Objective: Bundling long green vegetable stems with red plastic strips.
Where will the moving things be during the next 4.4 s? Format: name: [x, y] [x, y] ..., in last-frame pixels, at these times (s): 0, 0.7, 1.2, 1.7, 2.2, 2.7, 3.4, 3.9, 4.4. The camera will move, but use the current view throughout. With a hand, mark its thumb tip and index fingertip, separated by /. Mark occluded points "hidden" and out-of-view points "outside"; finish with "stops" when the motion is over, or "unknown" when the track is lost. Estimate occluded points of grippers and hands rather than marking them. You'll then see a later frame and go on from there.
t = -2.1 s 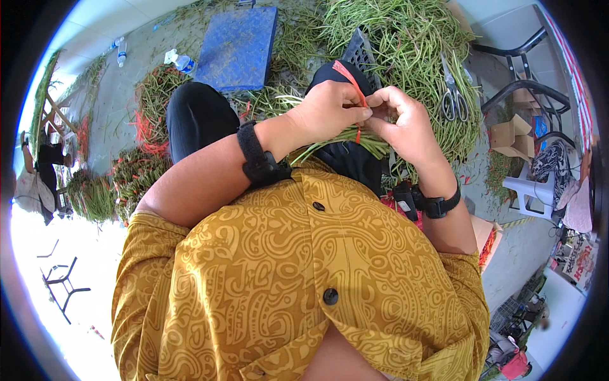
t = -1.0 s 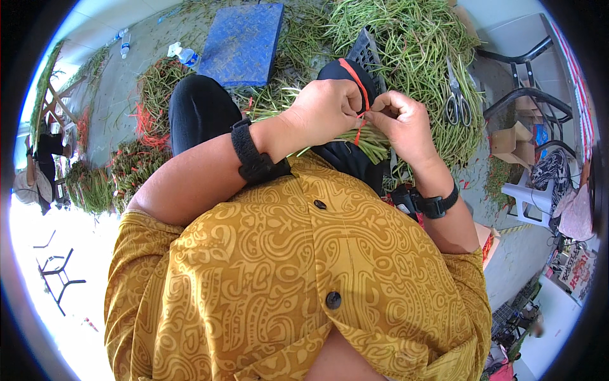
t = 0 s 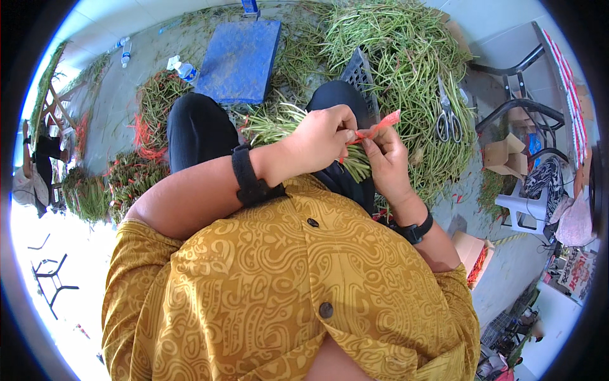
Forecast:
thick bundle of green stems: [309, 141] [341, 120] [345, 117] [349, 120] [351, 125] [345, 121] [340, 122] [340, 114] [340, 115]
red plastic strip: [366, 132] [378, 158] [365, 141] [358, 150] [355, 155] [349, 151] [339, 152] [357, 151] [374, 120]
left hand: [350, 135]/[349, 133] [354, 156]/[361, 151] [351, 141]/[356, 143] [349, 121]/[354, 125] [349, 133]/[349, 140] [337, 134]/[338, 140] [319, 154]/[317, 148] [349, 149]/[346, 155] [354, 140]/[341, 157]
right hand: [364, 140]/[363, 135] [369, 166]/[374, 147] [385, 149]/[373, 149] [389, 166]/[377, 180] [407, 127]/[398, 155] [392, 120]/[390, 145] [384, 121]/[382, 147] [384, 118]/[383, 144] [383, 123]/[383, 150]

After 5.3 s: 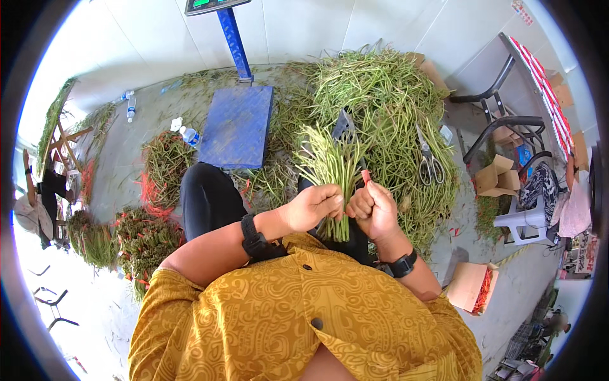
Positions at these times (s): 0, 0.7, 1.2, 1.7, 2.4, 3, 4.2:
red plastic strip: [364, 177] [350, 201] [341, 192] [335, 192] [338, 203] [333, 208] [339, 210]
left hand: [341, 198]/[334, 212] [342, 209]/[340, 201] [339, 207]/[339, 202] [336, 200]/[335, 201] [334, 206]/[331, 199] [332, 211]/[333, 207] [318, 218]/[315, 214]
right hand: [373, 179]/[375, 204] [357, 197]/[354, 195] [351, 200]/[348, 192] [347, 210]/[348, 205] [347, 203]/[349, 199] [344, 209]/[342, 207] [355, 203]/[360, 206]

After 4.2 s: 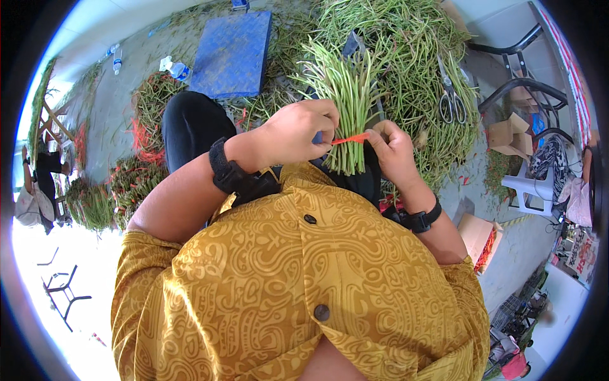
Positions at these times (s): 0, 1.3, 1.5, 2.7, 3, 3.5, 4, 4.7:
thick bundle of green stems: [346, 107] [345, 111] [345, 109] [436, 78] [434, 67] [286, 56] [326, 102] [329, 126]
red plastic strip: [349, 139] [352, 139] [350, 140] [449, 73] [477, 60] [318, 38] [359, 84] [369, 114]
left hand: [324, 147]/[320, 141] [340, 154]/[327, 147] [331, 145]/[319, 145] [219, 82]/[221, 76] [215, 79]/[214, 67] [298, 135]/[246, 26] [309, 134]/[309, 83] [313, 149]/[323, 107]
right hand: [369, 132]/[374, 137] [366, 127]/[371, 139] [375, 123]/[375, 121] [423, 76]/[425, 33] [440, 58]/[453, 26] [267, 61]/[281, 17] [370, 92]/[390, 81] [380, 132]/[395, 120]

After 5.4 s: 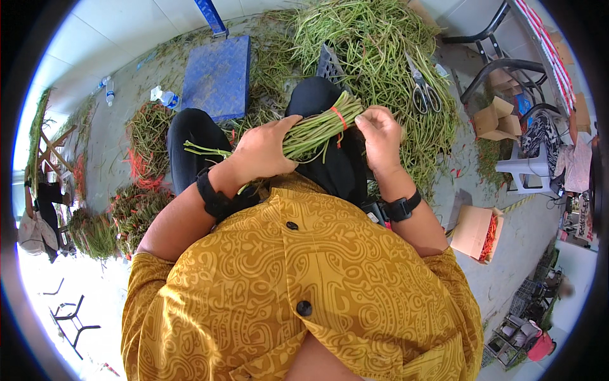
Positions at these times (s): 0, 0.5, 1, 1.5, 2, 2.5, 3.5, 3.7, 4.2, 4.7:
thick bundle of green stems: [303, 136] [221, 79] [106, 147] [109, 208] [119, 244] [152, 266] [129, 223] stops
red plastic strip: [340, 118] [249, 36] [106, 112] [102, 182] [115, 224] [143, 253] hidden hidden hidden hidden
left hand: [292, 162]/[297, 117] [230, 111]/[211, 79] [119, 167]/[105, 153] [121, 220]/[104, 212] [131, 260]/[110, 250] [163, 281]/[141, 265] [237, 192]/[245, 174] [207, 148]/[207, 130] [218, 125]/[224, 110] [248, 130]/[252, 117]
right hand: [356, 120]/[360, 119] [398, 98]/[420, 84] [344, 59]/[340, 47] [325, 57]/[323, 48] [257, 100]/[252, 91] [314, 99]/[311, 89] [333, 86]/[334, 64] [328, 143]/[321, 128] [432, 78]/[435, 71] [418, 79]/[425, 74]

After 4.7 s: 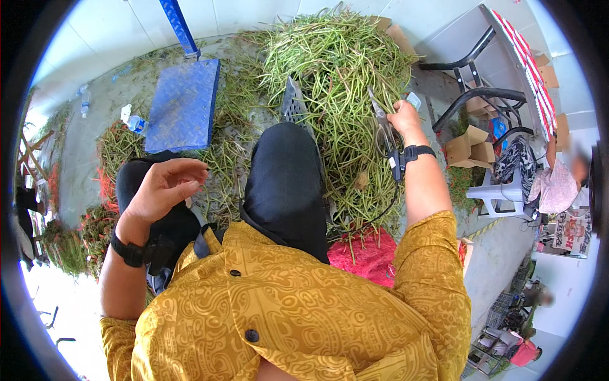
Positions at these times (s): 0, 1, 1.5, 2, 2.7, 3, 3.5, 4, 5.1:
small handful of green stems: [393, 107] [411, 108] [428, 110] [329, 52] [196, 106] [201, 103] [207, 95] [214, 100] [208, 101]
left hand: [198, 188]/[204, 170] [88, 286]/[92, 258] unknown
right hand: [387, 116]/[395, 110] [405, 113]/[406, 110] [421, 110]/[430, 106] [306, 45]/[308, 51] [198, 120]/[194, 120] [208, 120]/[206, 124] [218, 115]/[226, 104] [225, 102]/[230, 100] [188, 106]/[190, 96]

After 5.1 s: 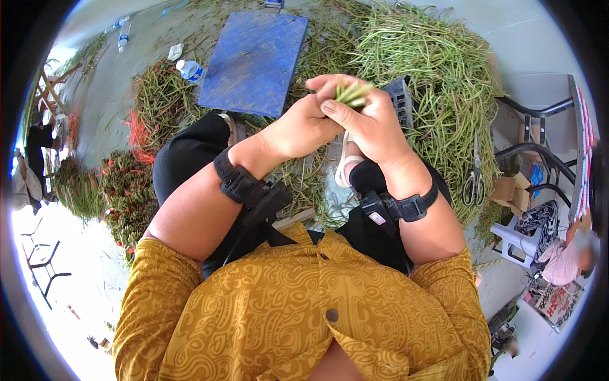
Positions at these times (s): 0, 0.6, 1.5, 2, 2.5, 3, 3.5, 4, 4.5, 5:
small handful of green stems: [344, 100] [338, 108] [334, 117] [330, 118] [333, 127] [336, 128] [332, 124] [339, 126] [337, 127] [347, 130]
left hand: [346, 122]/[352, 111] [345, 131]/[348, 131] [350, 138]/[352, 138] [355, 117]/[351, 127] [353, 137]/[357, 149] [357, 134]/[359, 151] [353, 127]/[355, 143] [361, 135]/[360, 149] [355, 134]/[353, 152] [358, 117]/[355, 143]
right hand: [327, 105]/[325, 86] [333, 111]/[349, 64] [327, 126]/[336, 76] [348, 104]/[356, 66] [344, 117]/[341, 106] [351, 106]/[348, 102] [358, 109]/[349, 102] [364, 105]/[360, 101] [342, 108]/[320, 111] [359, 99]/[339, 114]

